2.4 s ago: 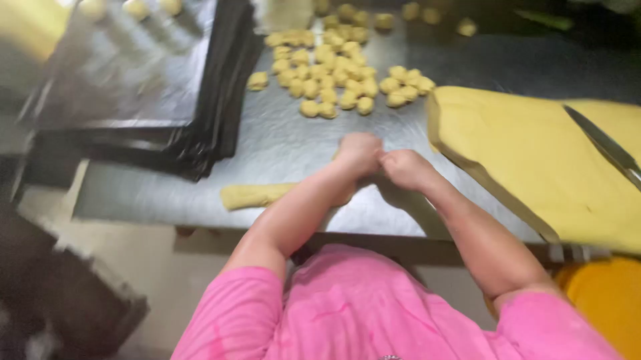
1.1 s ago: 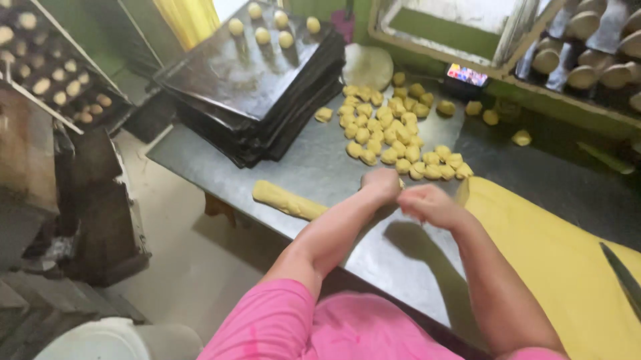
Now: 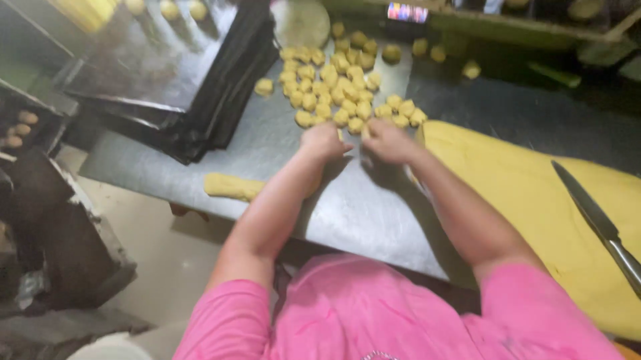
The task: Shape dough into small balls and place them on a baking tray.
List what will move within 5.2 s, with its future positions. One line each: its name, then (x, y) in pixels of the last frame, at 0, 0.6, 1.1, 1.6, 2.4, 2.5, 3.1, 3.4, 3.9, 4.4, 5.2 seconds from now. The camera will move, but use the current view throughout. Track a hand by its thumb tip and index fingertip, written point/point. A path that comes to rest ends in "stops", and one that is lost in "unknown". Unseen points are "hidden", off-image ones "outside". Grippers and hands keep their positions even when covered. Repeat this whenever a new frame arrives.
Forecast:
long yellow dough rope: (255, 190) (262, 195) (287, 190) (253, 191) (284, 189) (239, 190) (267, 178) (277, 183) (255, 166) (281, 163) (234, 174)
left hand: (352, 146)/(331, 136) (348, 164)/(343, 165) (331, 167)/(318, 139) (342, 172)/(339, 170) (330, 174)/(331, 146) (340, 172)/(338, 161) (314, 156)/(310, 128) (327, 152)/(328, 150) (349, 144)/(338, 141) (321, 141)/(328, 113) (334, 127)/(328, 128)
right hand: (361, 140)/(369, 136) (334, 130)/(336, 156) (331, 134)/(350, 116) (330, 139)/(335, 156) (323, 153)/(322, 148) (325, 137)/(327, 142) (330, 126)/(332, 114) (315, 142)/(314, 138) (343, 144)/(346, 156) (330, 124)/(340, 136) (329, 154)/(340, 174)

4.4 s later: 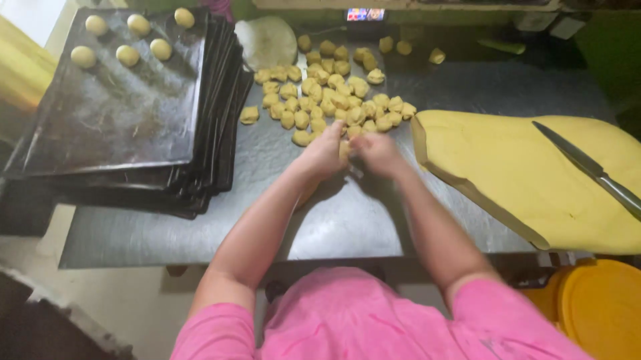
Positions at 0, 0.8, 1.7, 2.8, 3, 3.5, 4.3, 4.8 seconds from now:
long yellow dough rope: (311, 190) (250, 215) (283, 172) (282, 201) (282, 206) (291, 194) stops
left hand: (347, 157)/(345, 127) (341, 140)/(333, 141) (329, 146)/(327, 156) (320, 161)/(317, 158) (320, 159)/(312, 168) (332, 155)/(309, 137) (317, 148)/(316, 166) (325, 148)/(308, 142)
right hand: (351, 138)/(358, 147) (364, 168)/(379, 184) (318, 134)/(324, 155) (303, 145)/(317, 150) (301, 143)/(308, 161) (380, 65)/(395, 29) (304, 143)/(314, 161) (372, 68)/(371, 34)

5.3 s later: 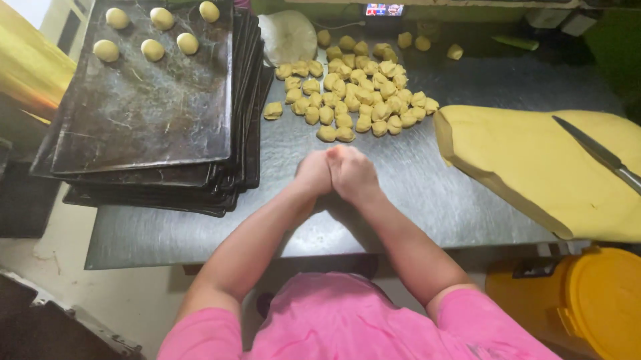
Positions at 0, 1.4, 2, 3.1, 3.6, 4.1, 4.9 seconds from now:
long yellow dough rope: hidden (323, 165) (371, 182) (417, 135) (359, 168) (420, 134) (362, 157)
left hand: (341, 178)/(343, 168) (370, 144)/(362, 159) (401, 159)/(389, 116) (415, 149)/(410, 98) (412, 140)/(403, 148) (432, 151)/(416, 124) (407, 155)/(398, 155)
right hand: (328, 153)/(330, 157) (360, 133)/(369, 154) (406, 127)/(394, 139) (429, 119)/(416, 124) (407, 125)/(404, 143) (465, 75)/(510, 32) (419, 153)/(420, 171)

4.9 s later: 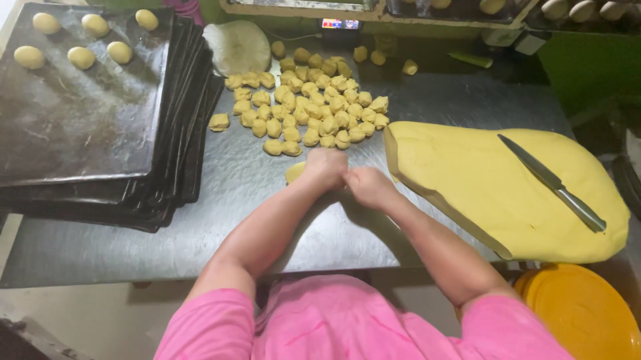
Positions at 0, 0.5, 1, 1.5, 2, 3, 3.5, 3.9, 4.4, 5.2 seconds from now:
long yellow dough rope: (296, 173) (341, 222) (342, 210) (336, 208) (342, 254) (350, 190) (354, 153) (331, 167) (364, 151) (357, 137)
left hand: (346, 171)/(340, 171) (386, 248)/(366, 216) (373, 191)/(338, 172) (353, 228)/(332, 170) (362, 275)/(354, 235) (343, 161)/(337, 165) (367, 169)/(361, 139) (373, 151)/(365, 162) (374, 162)/(364, 141) (365, 153)/(356, 142)
right hand: (346, 173)/(351, 190) (402, 126)/(396, 113) (424, 216)/(419, 207) (338, 182)/(358, 163) (361, 254)/(362, 235) (367, 224)/(373, 221) (357, 146)/(353, 143) (374, 147)/(377, 173) (369, 138)/(364, 138) (364, 128)/(360, 125)

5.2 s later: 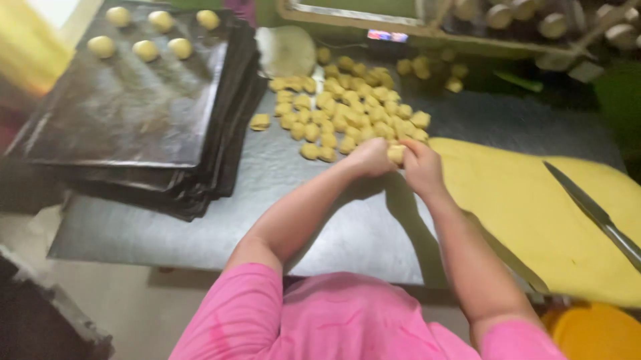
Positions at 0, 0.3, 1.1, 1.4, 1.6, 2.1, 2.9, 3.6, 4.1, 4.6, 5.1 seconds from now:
long yellow dough rope: (395, 154) (397, 161) (406, 183) (380, 195) (363, 204) (322, 224) hidden hidden hidden hidden hidden
steel kitchen knife: (599, 216) (599, 216) (599, 216) (599, 216) (599, 216) (599, 216) (560, 229) (444, 143) (469, 267) (560, 208) (560, 208)
thick yellow dough strip: hidden hidden hidden hidden hidden hidden (443, 178) (432, 166) (422, 197) (432, 207) (372, 249)
left hand: (403, 171)/(393, 158) (395, 156)/(385, 157) (405, 169)/(389, 183) (342, 131)/(335, 145) (346, 153)/(336, 166) (319, 223)/(326, 213) (440, 163)/(429, 148) (429, 157)/(434, 148) (407, 205)/(405, 192) (432, 230)/(408, 191) (407, 285)/(391, 246)
right hand: (404, 145)/(399, 141) (395, 146)/(396, 162) (424, 153)/(397, 170) (361, 245)/(374, 246) (460, 133)/(511, 110) (539, 214)/(557, 208) (580, 255)/(574, 244) (443, 167)/(449, 159) (488, 273)/(490, 301) (455, 210)/(461, 191) (381, 264)/(381, 236)

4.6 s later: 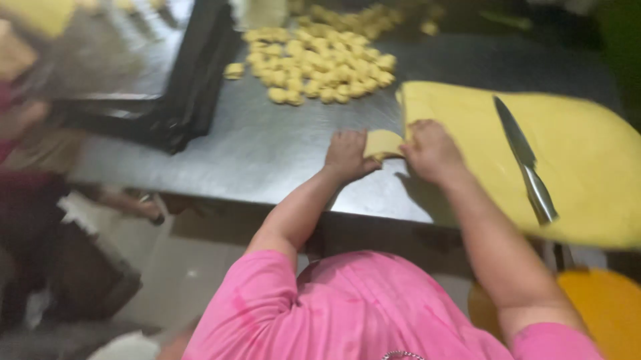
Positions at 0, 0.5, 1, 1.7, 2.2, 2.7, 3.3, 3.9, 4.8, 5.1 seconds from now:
thick yellow dough strip: (384, 143) (328, 183) (333, 162) (332, 170) (331, 150) (308, 141) (328, 172) (320, 170) (305, 143) (319, 173)
left hand: (383, 165)/(364, 130) (352, 213)/(338, 176) (333, 166)/(328, 135) (318, 174)/(314, 152) (324, 137)/(293, 129) (290, 119)/(259, 94) (283, 188)/(258, 161) (294, 150)/(266, 137) (293, 128)/(277, 100) (304, 182)/(283, 152)
right hand: (402, 143)/(410, 125) (339, 200)/(340, 174) (340, 168)/(340, 142) (338, 179)/(343, 157) (341, 131)/(348, 111) (342, 128)/(357, 114) (383, 174)/(396, 160) (355, 141)/(358, 137) (329, 128)/(343, 105) (375, 181)/(379, 155)

